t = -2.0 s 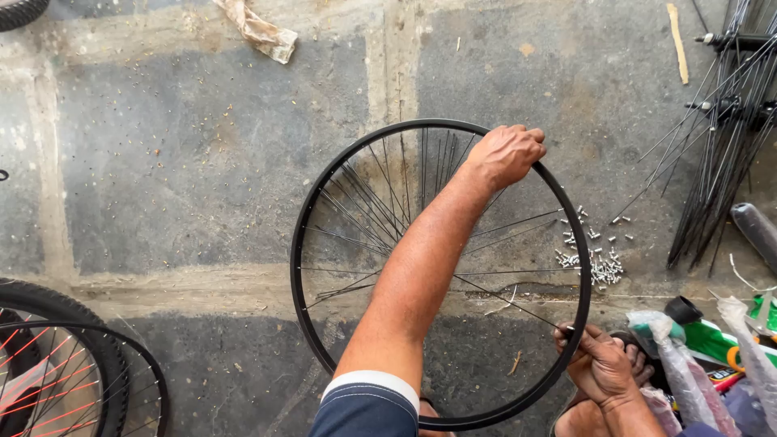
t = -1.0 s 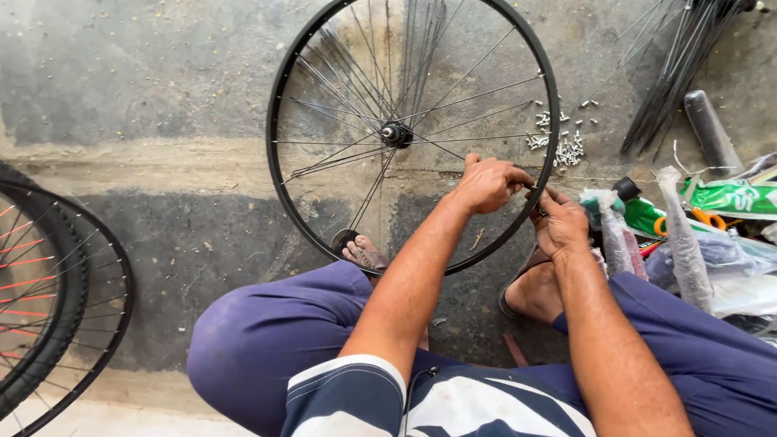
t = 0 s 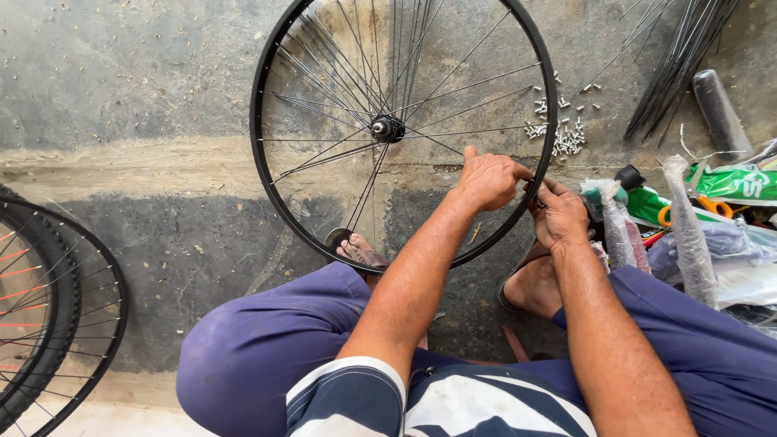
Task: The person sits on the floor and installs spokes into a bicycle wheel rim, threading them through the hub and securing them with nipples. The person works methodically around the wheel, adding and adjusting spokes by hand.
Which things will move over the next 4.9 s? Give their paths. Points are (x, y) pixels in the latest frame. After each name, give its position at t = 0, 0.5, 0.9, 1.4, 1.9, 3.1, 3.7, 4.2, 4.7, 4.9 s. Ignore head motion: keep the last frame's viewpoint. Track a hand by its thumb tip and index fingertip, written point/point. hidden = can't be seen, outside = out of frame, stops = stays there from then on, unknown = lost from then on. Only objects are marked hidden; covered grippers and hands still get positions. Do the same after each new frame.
black bicycle wheel rim with hub and spokes: (403, 126) (403, 127) (404, 126) (400, 126) (403, 137) (411, 123) (403, 120) (430, 104) (427, 102) (415, 108)
handful of silver spoke nipples: (537, 204) (537, 205) (544, 204) (549, 202) (555, 200) hidden hidden hidden hidden hidden
left hand: (501, 175)/(531, 178) (503, 170)/(530, 177) (523, 182)/(532, 176) (536, 178)/(533, 169) (536, 175)/(531, 165) (541, 172)/(539, 165) (527, 184)/(528, 173) (550, 171)/(548, 159) (441, 123)/(438, 113) (364, 156)/(364, 152)
right hand: (541, 183)/(537, 177) (541, 184)/(537, 178) (545, 183)/(541, 178) (546, 181)/(542, 172) (544, 180)/(537, 169) (548, 184)/(544, 170) (530, 192)/(527, 181) (551, 179)/(546, 165) (555, 160)/(544, 169) (516, 181)/(517, 198)

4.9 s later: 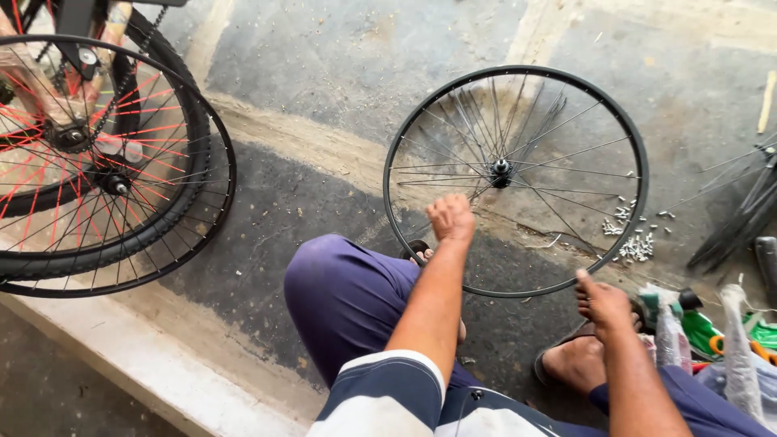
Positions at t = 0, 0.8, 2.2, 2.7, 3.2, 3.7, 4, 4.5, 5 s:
handful of silver spoke nipples: hidden hidden (582, 304) (626, 320) (627, 318) (634, 325) (635, 322) hidden hidden
left hand: (465, 195)/(465, 194) (462, 176)/(464, 177) (553, 278)/(546, 277) (589, 276)/(581, 275) (596, 276)/(591, 275) (597, 280)/(596, 282) (603, 279)/(602, 280) (601, 279)/(599, 283) (595, 278)/(591, 286)
right hand: (581, 267)/(575, 285) (569, 279)/(567, 295) (576, 288)/(573, 282) (625, 294)/(621, 295) (631, 298)/(624, 293) (632, 301)/(636, 305) (633, 299)/(636, 302) (615, 299)/(617, 292) (604, 299)/(606, 291)

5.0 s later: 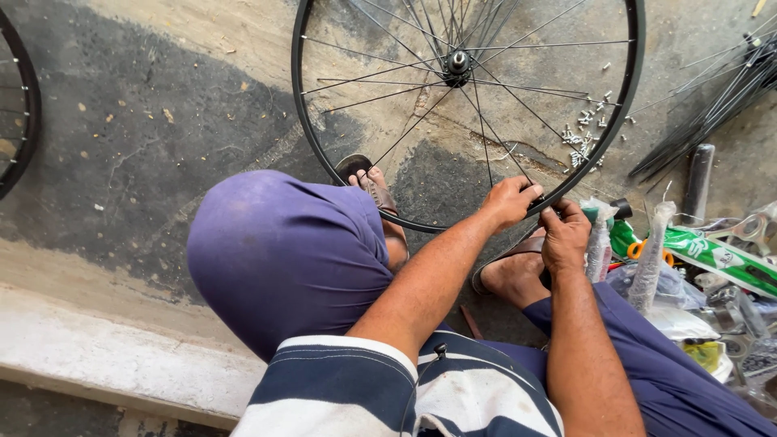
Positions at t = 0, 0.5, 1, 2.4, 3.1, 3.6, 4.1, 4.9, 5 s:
black bicycle wheel rim with hub and spokes: (466, 67) (459, 68) (460, 70) (450, 68) (454, 71) (454, 70) (462, 61) (468, 66) (472, 63)
left hand: (540, 189)/(534, 194) (534, 188)/(518, 189) (535, 187)/(521, 188) (524, 186)/(508, 187) (526, 191)/(516, 192) (527, 189)/(515, 186) (496, 177)/(476, 154) (533, 195)/(530, 193) (538, 197)/(536, 194)
right hand: (544, 209)/(548, 200) (532, 209)/(537, 200) (541, 211)/(541, 202) (541, 213)/(540, 213) (512, 213)/(508, 208) (516, 209)/(513, 201) (531, 200)/(529, 192) (560, 225)/(561, 217) (558, 226)/(561, 219)

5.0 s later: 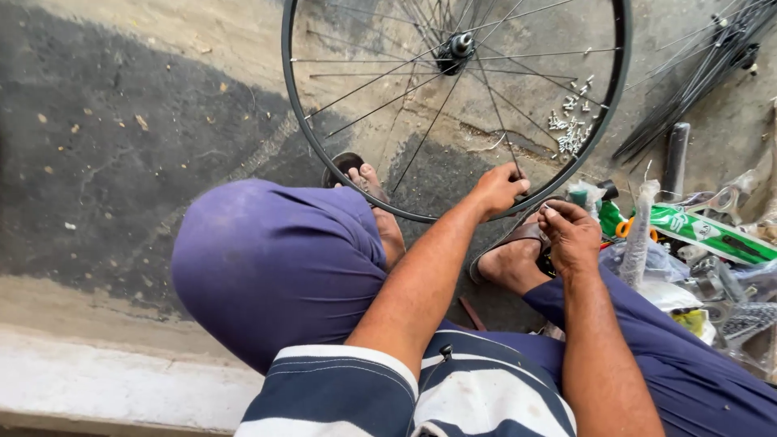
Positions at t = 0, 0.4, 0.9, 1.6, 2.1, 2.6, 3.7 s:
black bicycle wheel rim with hub and spokes: (455, 53) (459, 51) (456, 52) (454, 53) (451, 55) (450, 51) (468, 70)
right hand: (549, 211)/(551, 204) (541, 205)/(544, 198) (533, 203)/(536, 197) (529, 202)/(532, 197) (525, 200)/(528, 195) (523, 195)/(525, 185) (529, 179)/(528, 168)

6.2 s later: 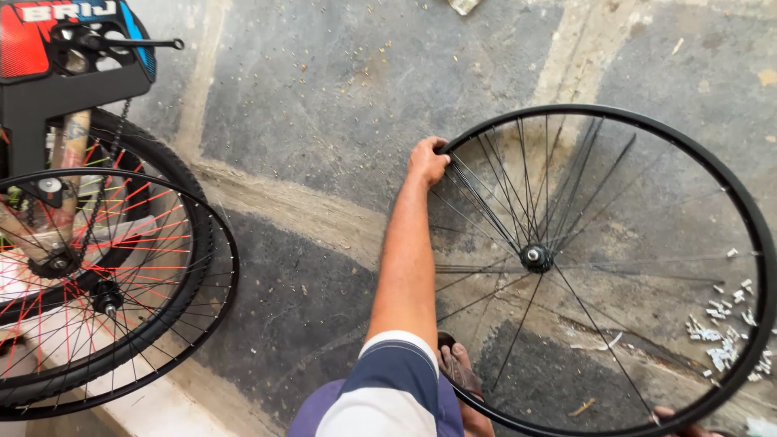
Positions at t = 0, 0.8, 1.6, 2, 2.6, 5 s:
black bicycle wheel rim with hub and spokes: (589, 269) (555, 250) (569, 248) (569, 250) (561, 247) (575, 274)
left hand: (449, 155)/(448, 138) (641, 390)/(638, 377) (667, 397)/(682, 376) (668, 396)/(678, 380) (666, 393)/(660, 389) (515, 115)/(529, 106)
right hand: (670, 407)/(673, 404) (652, 401)/(660, 388) (668, 412)/(679, 394) (679, 415)/(684, 398) (687, 399)/(684, 386) unknown

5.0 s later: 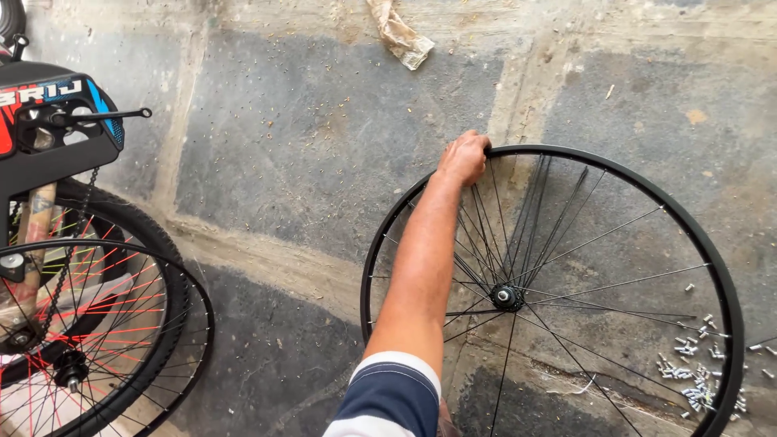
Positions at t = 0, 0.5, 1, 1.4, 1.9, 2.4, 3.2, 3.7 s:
black bicycle wheel rim with hub and spokes: (549, 310) (546, 312) (547, 314) (540, 314) (517, 280) (511, 288) stops
left hand: (475, 156)/(487, 147) (486, 162)/(483, 154) (477, 164)/(482, 151) (473, 165)/(480, 153) (620, 297)/(634, 284) (611, 407)/(613, 390) (597, 397)/(602, 379) (636, 363)/(637, 347)

